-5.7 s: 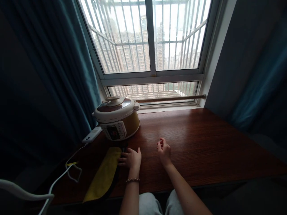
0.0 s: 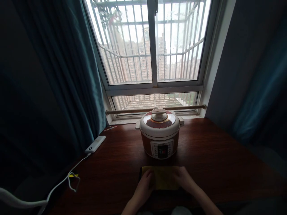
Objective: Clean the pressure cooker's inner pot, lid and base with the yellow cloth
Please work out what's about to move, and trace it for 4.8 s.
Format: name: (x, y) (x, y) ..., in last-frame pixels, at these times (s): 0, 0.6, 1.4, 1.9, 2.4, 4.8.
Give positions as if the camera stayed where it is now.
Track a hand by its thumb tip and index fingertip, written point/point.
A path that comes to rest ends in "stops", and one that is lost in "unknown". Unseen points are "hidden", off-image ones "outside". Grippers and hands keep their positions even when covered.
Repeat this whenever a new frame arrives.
yellow cloth: (161, 178) (161, 178) (161, 178) (161, 175) (184, 160) (189, 111)
left hand: (152, 187)/(157, 175) (151, 189)/(155, 176) (152, 188)/(156, 176) (153, 188)/(157, 175) (149, 174)/(150, 172) (168, 115)/(165, 111)
right hand: (173, 170)/(170, 170) (180, 120)/(181, 117) unknown

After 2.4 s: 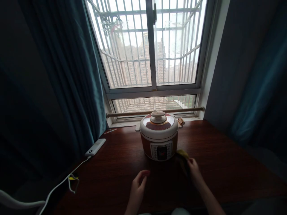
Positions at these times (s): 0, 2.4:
yellow cloth: (183, 162) (187, 114)
left hand: (148, 175)/(150, 174) (166, 117)/(164, 114)
right hand: (186, 157)/(187, 159) (190, 113)/(186, 113)

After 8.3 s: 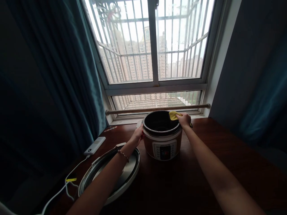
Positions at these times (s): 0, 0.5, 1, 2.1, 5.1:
yellow cloth: (174, 116) (173, 116) (174, 112) (245, 160) (216, 117)
dark inner pot: (161, 122) (161, 121) (161, 119) (229, 183) (205, 181)
right hand: (177, 115)/(178, 115) (175, 117)/(177, 114) (175, 113)/(178, 112) (249, 163)/(246, 158) (232, 110)/(220, 108)

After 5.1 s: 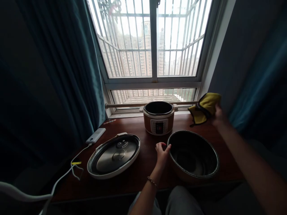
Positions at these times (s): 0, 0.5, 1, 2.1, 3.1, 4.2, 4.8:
yellow cloth: (205, 108) (203, 146) (185, 144) (186, 143) (173, 161) (174, 170) (174, 168)
dark inner pot: (193, 156) (193, 157) (172, 155) (171, 157) (169, 158) stops
left hand: (169, 145)/(166, 146) (171, 149)/(169, 148) (148, 145)/(149, 146) (147, 147)/(150, 146) (165, 166)/(167, 163) (160, 160)/(163, 156) (170, 172)/(171, 182)
right hand: (217, 102)/(208, 101) (206, 145)/(205, 139) (188, 144)/(187, 141) (188, 142)/(189, 141) (177, 155)/(178, 160) (172, 164)/(170, 166) (169, 155)/(167, 158)

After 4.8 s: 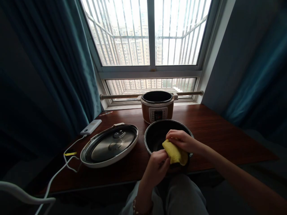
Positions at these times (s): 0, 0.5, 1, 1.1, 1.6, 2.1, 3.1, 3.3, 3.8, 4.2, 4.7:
yellow cloth: (175, 152) (175, 173) (187, 157) (190, 148) (166, 125) (163, 133) (155, 161) (155, 158) (155, 141) (157, 133) (166, 130)
left hand: (171, 156)/(171, 166) (162, 152)/(166, 154) (168, 153)/(167, 163) (169, 153)/(166, 166) (169, 156)/(162, 168) (173, 165)/(166, 166) (176, 159)/(177, 152) (177, 162)/(177, 166) (150, 145)/(153, 145) (150, 127)/(154, 126) (165, 130)/(165, 134)
right hand: (169, 139)/(167, 143) (170, 169)/(168, 163) (188, 158)/(192, 163) (189, 149)/(193, 153) (170, 128)/(169, 130) unknown

